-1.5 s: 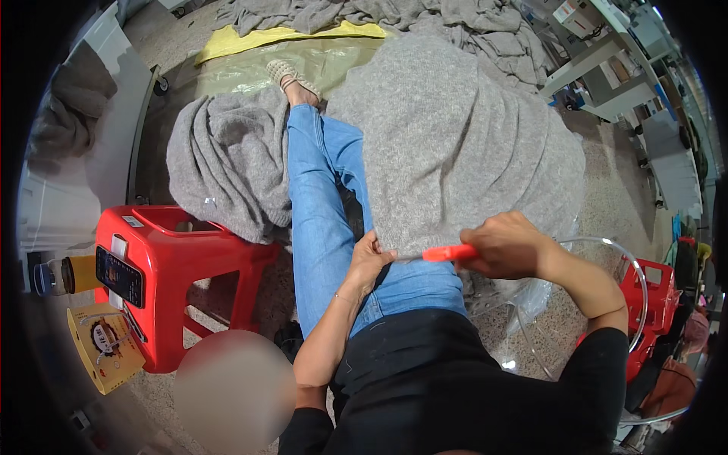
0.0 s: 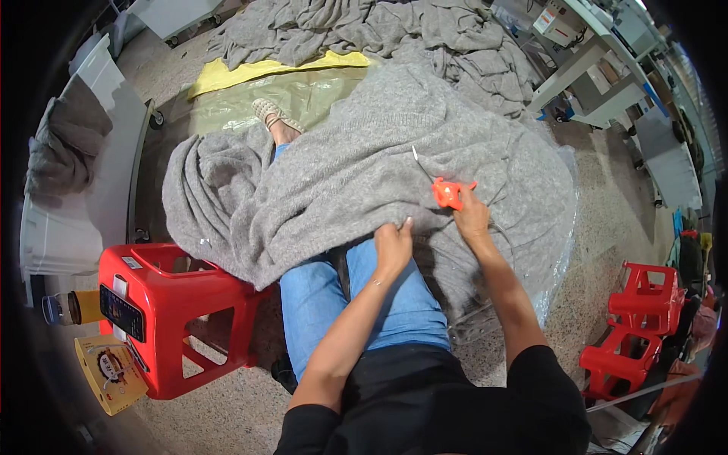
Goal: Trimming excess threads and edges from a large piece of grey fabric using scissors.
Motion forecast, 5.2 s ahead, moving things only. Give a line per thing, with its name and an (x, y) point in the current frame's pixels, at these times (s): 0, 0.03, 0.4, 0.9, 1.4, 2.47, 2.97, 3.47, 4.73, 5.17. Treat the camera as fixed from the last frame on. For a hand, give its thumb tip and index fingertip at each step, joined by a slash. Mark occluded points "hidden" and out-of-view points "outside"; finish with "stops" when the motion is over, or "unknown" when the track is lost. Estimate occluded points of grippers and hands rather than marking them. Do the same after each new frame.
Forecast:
orange air blow gun: (448, 193) (449, 195) (520, 281) (382, 281) (354, 321) (411, 284) (427, 255) (476, 200) (438, 355) (423, 297)
grey knit cardigan: (358, 188) (356, 189) (350, 270) (341, 224) (337, 225) (324, 248) (289, 170) (155, 147) (211, 207) (211, 207)
grey knit cardigan: hidden hidden hidden hidden hidden hidden (445, 153) (445, 153) (436, 228) (435, 232)
left hand: (410, 216)/(397, 238) (402, 221)/(390, 244) (239, 316)/(248, 286) (277, 269)/(276, 265) (283, 270)/(286, 275) (309, 318)/(297, 293) (91, 93)/(90, 85) (65, 248)/(52, 248) (370, 292)/(369, 279) (375, 315)/(376, 287)
right hand: (458, 206)/(458, 184) (458, 209)/(458, 188) (498, 285)/(491, 269) (389, 293)/(384, 262) (356, 334)/(378, 319) (399, 295)/(416, 289) (412, 265)/(419, 249) (472, 202)/(479, 183) (450, 361)/(449, 346) (430, 314)/(444, 297)

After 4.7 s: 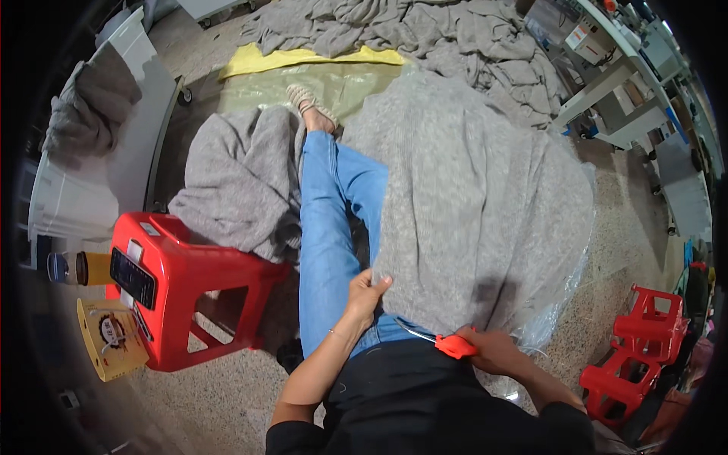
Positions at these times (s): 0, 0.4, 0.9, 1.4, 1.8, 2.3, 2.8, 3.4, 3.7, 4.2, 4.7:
orange air blow gun: (454, 346) (449, 282) (438, 294) (440, 273) (441, 278) (443, 260) (461, 247) (455, 254) (452, 256) (455, 266) (458, 246)
grey knit cardigan: (461, 222) (460, 226) (453, 225) (453, 209) (450, 208) (457, 207) (465, 197) (459, 198) (460, 198) (457, 199) (449, 193)
left hand: (392, 279)/(392, 266) (396, 302)/(399, 274) (390, 304)/(392, 269) (383, 242)/(382, 234) (385, 257)/(386, 234) (393, 264)/(387, 242) (394, 216)/(400, 212) (378, 218)/(381, 212) (381, 216)/(384, 215) (360, 214)/(366, 213) (376, 226)/(368, 210)
right hand: (466, 353)/(465, 338) (454, 300)/(469, 285) (447, 305)/(469, 296) (446, 286)/(466, 275) (444, 293)/(464, 284) (446, 273)/(469, 267) (454, 259)/(478, 254) (449, 267)/(469, 264) (447, 268)/(467, 266) (453, 280)/(475, 273) (453, 258)/(461, 251)

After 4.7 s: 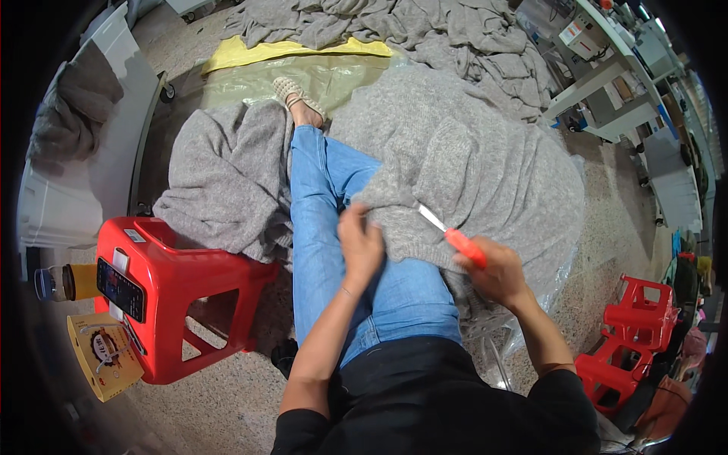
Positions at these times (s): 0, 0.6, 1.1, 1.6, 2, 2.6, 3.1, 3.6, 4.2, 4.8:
orange air blow gun: (464, 246) (460, 256) (427, 273) (439, 268) (472, 255) (435, 265) (434, 251) (542, 293) (395, 306) (414, 334)
grey knit cardigan: (449, 188) (447, 191) (443, 198) (443, 198) (442, 196) (339, 229) (367, 213) (367, 260) (354, 233) (353, 230)
left hand: (375, 225)/(366, 207) (366, 230)/(361, 232) (365, 225)/(365, 226) (363, 229)/(365, 226) (417, 261)/(425, 248) (210, 353)/(187, 352) (348, 271)/(345, 260) (223, 359)/(233, 359) (296, 312)/(291, 299) (294, 301)/(292, 294)
right hand: (460, 258)/(467, 250) (454, 270)/(463, 255) (423, 284)/(439, 278) (432, 278)/(445, 273) (461, 261)/(470, 255) (437, 269)/(434, 242) (439, 251)/(442, 226) (515, 307)/(509, 281) (399, 318)/(397, 283) (415, 348)/(439, 333)

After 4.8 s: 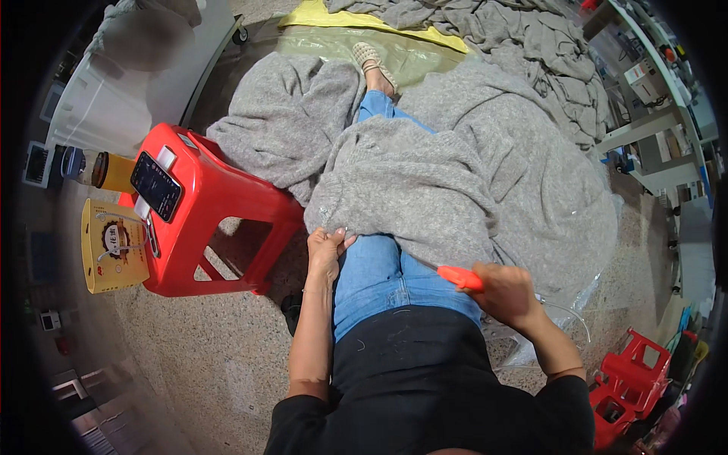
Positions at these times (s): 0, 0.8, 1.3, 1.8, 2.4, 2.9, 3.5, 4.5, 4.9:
orange air blow gun: (460, 276) (480, 271) (482, 246) (496, 207) (513, 164) (441, 184) (517, 182) (529, 186) (567, 243)
grey knit cardigan: (404, 193) (396, 201) (402, 200) (358, 144) (217, 34) (289, 108) stops
grey knit cardigan: (535, 171) (535, 171) (535, 171) (535, 171) (535, 171) (535, 171) (535, 171) (535, 171) (570, 107)
left hand: (343, 227)/(342, 220) (283, 230)/(291, 228) (321, 246)/(310, 220) (247, 17)/(263, 20) (94, 81)/(87, 68) (346, 178)/(330, 149) (368, 172)/(350, 147) (502, 193)/(500, 198) (478, 140)/(495, 144)
right hand: (458, 291)/(483, 282) (471, 286)/(486, 279) (471, 256)/(486, 252) (485, 215)/(495, 212) (501, 164)/(512, 169) (444, 191)/(448, 165) (510, 184)/(519, 175) (531, 196)/(536, 181) (545, 239)/(555, 225)

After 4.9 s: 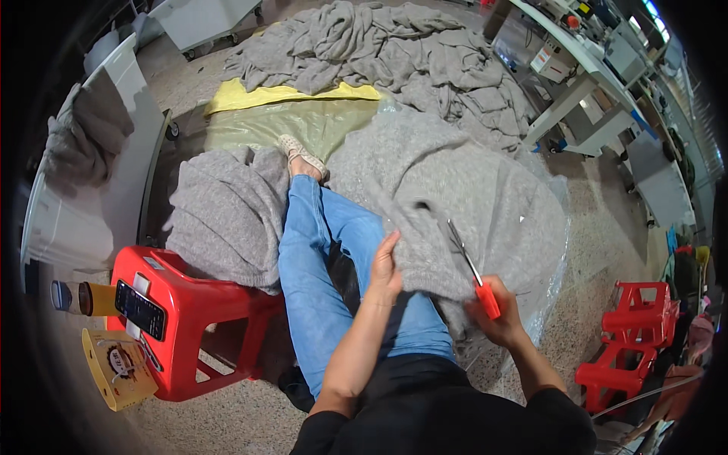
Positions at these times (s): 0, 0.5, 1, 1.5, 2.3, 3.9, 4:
orange air blow gun: (487, 299) (440, 314) (411, 324) (402, 324) (417, 333) (472, 291) (468, 292)
grey knit cardigan: (449, 210) (424, 240) (429, 239) (419, 239) (420, 243) (391, 250) (388, 250)
left hand: (391, 230)/(409, 225) (376, 317)/(371, 303) (353, 289)/(352, 281) (350, 291)/(346, 280) (365, 307)/(362, 297) (230, 342)/(219, 333) (221, 347)/(211, 340)
right hand: (466, 303)/(473, 287) (439, 331)/(440, 307) (410, 337)/(429, 325) (400, 335)/(421, 326) (416, 344)/(435, 335) (465, 300)/(467, 281) (463, 299)/(465, 279)

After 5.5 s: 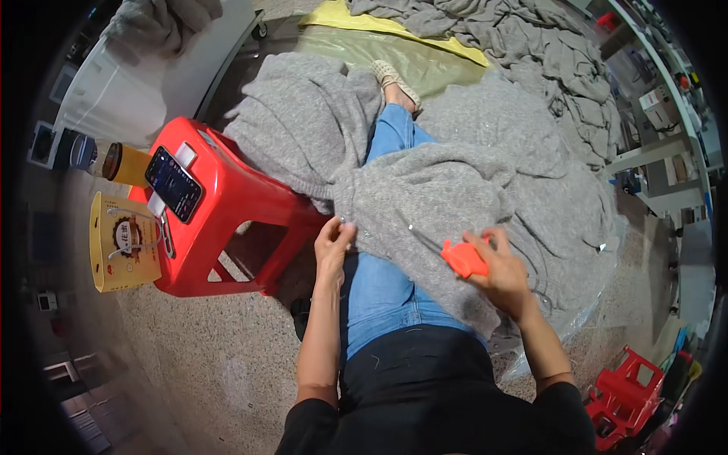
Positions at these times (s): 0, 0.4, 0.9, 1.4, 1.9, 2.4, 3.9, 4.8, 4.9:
orange air blow gun: (463, 258) (436, 274) (469, 306) (469, 260) (469, 261) (527, 235) (552, 186) (516, 285) (529, 277)
grey knit cardigan: (427, 216) (426, 208) (427, 218) (413, 221) (408, 224) (370, 32) (306, 109) stops
grey knit cardigan: (540, 188) (540, 188) (540, 188) (540, 188) (540, 188) (540, 188) (540, 188) (571, 185) (565, 185)
left hand: (343, 221)/(344, 218) (370, 229)/(369, 222) (374, 234)/(372, 219) (410, 323)/(418, 315) (325, 211)/(326, 199) unknown
right hand: (462, 271)/(472, 237) (434, 292)/(456, 277) (470, 319)/(494, 307) (458, 274)/(478, 266) (468, 271)/(485, 265) (510, 239)/(520, 231) (544, 191)/(550, 186) (510, 294)/(522, 269) (521, 295)/(536, 268)

